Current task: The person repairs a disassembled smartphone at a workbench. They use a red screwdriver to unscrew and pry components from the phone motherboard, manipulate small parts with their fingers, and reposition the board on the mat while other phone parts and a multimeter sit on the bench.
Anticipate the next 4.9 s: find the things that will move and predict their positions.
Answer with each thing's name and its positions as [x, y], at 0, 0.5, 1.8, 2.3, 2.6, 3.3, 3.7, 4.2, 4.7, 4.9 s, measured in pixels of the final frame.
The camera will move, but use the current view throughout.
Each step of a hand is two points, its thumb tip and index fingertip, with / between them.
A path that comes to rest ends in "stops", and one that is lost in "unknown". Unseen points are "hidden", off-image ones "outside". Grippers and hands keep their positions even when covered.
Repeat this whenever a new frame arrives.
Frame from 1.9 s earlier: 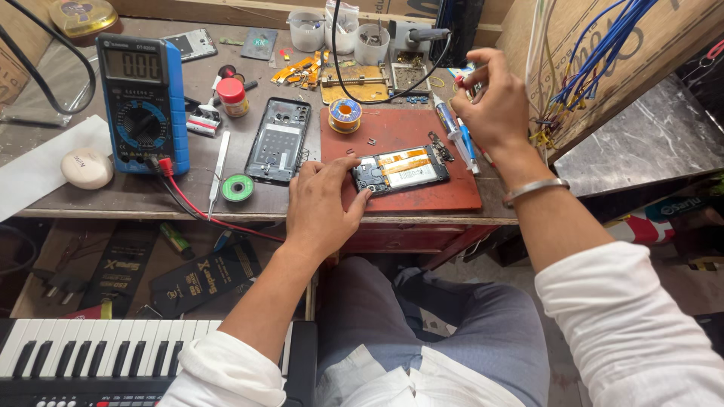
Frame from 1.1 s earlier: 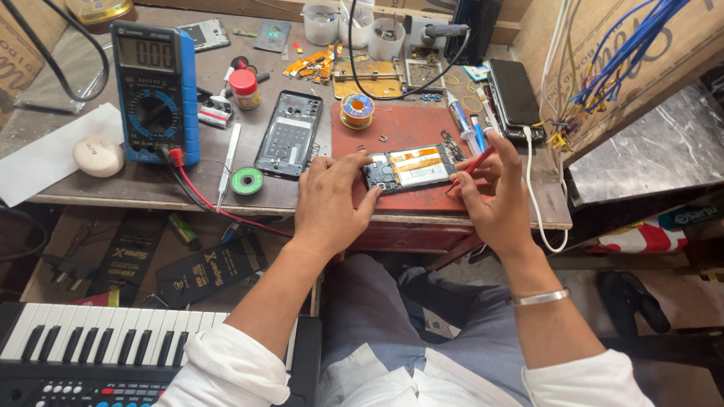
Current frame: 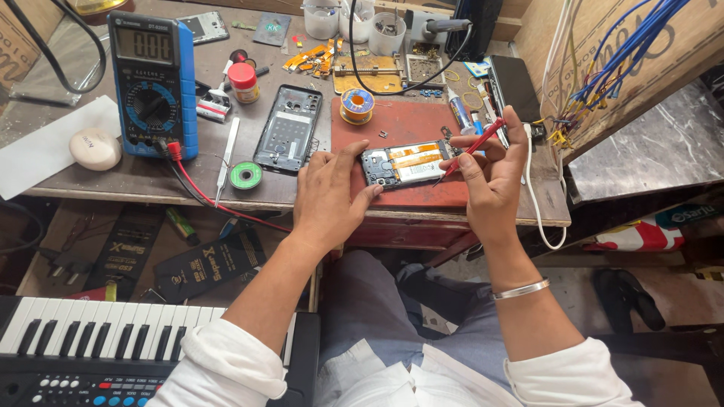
red screwdriver: [472, 148] [471, 148] [452, 119] [381, 156] [378, 151] [377, 155] [377, 148] [390, 140] [415, 145] [423, 142]
small black motherboard cover: [378, 167] [376, 166] [421, 133] stops
left hand: [378, 190]/[364, 142] [377, 187]/[355, 131] [381, 192]/[362, 143] [381, 192]/[355, 152] [382, 192]/[357, 150] [382, 191]/[355, 150] [381, 191]/[355, 153] [381, 192]/[356, 153] [380, 192]/[355, 156] [372, 192]/[350, 156]
right hand: [465, 157]/[508, 110] [465, 151]/[507, 109] [429, 123]/[446, 109] [370, 167]/[368, 138] [368, 169]/[356, 135] [363, 167]/[349, 141] [363, 169]/[348, 130] [376, 155]/[372, 123] [400, 157]/[397, 127] [410, 149]/[407, 124]

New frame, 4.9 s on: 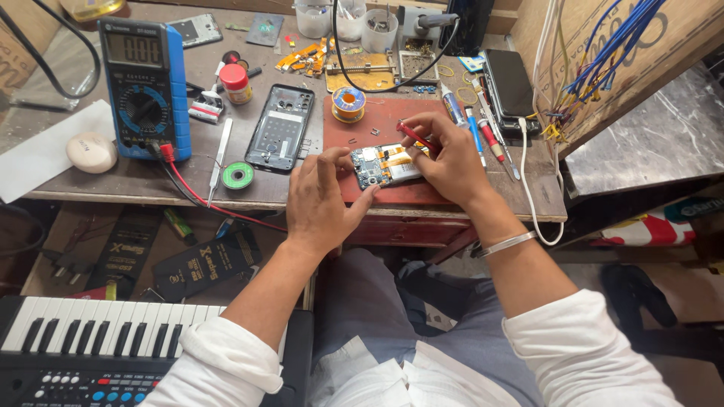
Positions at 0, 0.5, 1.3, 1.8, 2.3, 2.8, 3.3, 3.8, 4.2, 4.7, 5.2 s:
red screwdriver: [420, 139] [414, 138] [413, 137] [417, 138] [419, 138] [417, 138] [417, 138] [417, 136] [421, 138] [423, 140] [434, 126]
left hand: [370, 190]/[345, 154] [286, 84]/[281, 82] [290, 92]/[281, 87] [328, 99]/[320, 100] [336, 151]/[347, 142] [344, 160]/[346, 153] [344, 161]/[341, 156] [337, 160]/[339, 153] [337, 179]/[341, 166] [338, 179]/[344, 163] [338, 171]/[346, 164]
right hand: [407, 146]/[403, 121] [401, 139]/[402, 119] [398, 136]/[400, 116] [403, 138]/[403, 118] [406, 141]/[406, 122] [405, 142]/[405, 121] [403, 141]/[402, 124] [405, 142]/[406, 126] [410, 145]/[411, 128] [412, 148]/[414, 131] [421, 125]/[410, 125]

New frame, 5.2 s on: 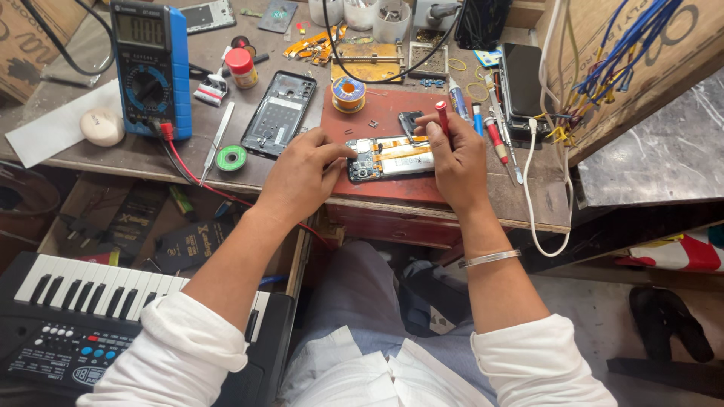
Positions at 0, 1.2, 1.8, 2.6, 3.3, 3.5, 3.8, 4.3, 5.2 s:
red screwdriver: [443, 122] [419, 151] [414, 163] [413, 162] [413, 162] [413, 161] [412, 162] [406, 163] [410, 155]
left hand: [343, 162]/[352, 155] [351, 172]/[350, 155] [349, 174]/[348, 153] [351, 179]/[356, 158] [352, 179]/[354, 154] [352, 179]/[354, 154] [352, 179]/[354, 154] [352, 169]/[359, 161] [347, 159]/[350, 154]
right hand: [430, 121]/[420, 119] [389, 151]/[389, 140] [386, 168]/[388, 163] [385, 169]/[387, 162] [384, 167]/[387, 160] [386, 167]/[388, 161] [383, 169]/[384, 160] [380, 171]/[381, 161] [379, 158]/[382, 151]

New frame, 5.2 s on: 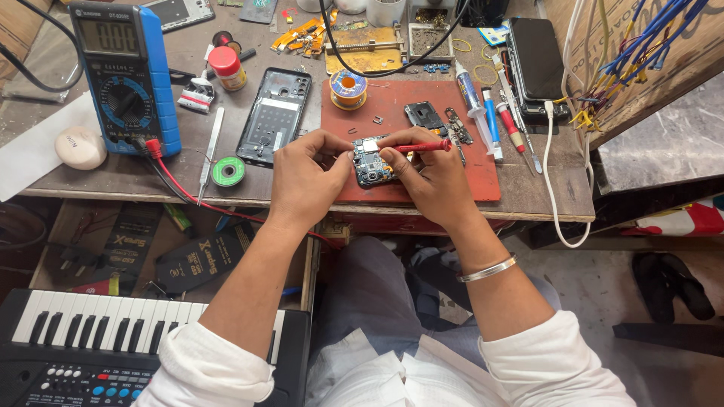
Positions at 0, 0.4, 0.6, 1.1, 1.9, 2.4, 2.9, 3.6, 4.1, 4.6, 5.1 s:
left hand: [348, 155]/[350, 150] [346, 153]/[353, 147] [345, 154]/[349, 149] [343, 148]/[346, 145] [350, 166]/[348, 161] [344, 165]/[348, 154] [352, 179]/[356, 160] stops
right hand: [383, 153]/[384, 144] [383, 153]/[385, 144] [383, 151]/[384, 143] [380, 152]/[384, 144] [382, 151]/[383, 145] [381, 151]/[383, 144] [387, 164]/[389, 157] stops

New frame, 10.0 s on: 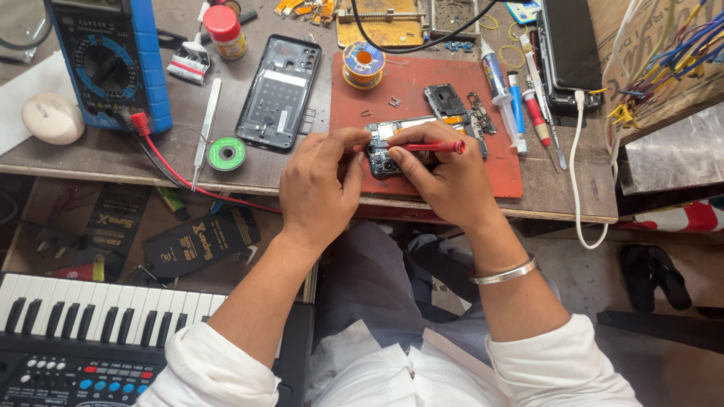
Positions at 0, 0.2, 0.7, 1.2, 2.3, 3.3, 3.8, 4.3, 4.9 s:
left hand: [359, 157]/[362, 135] [357, 150]/[362, 125] [359, 148]/[364, 118] [351, 143]/[340, 115] [349, 144]/[323, 98] [357, 164]/[347, 141] [357, 162]/[349, 140] stops

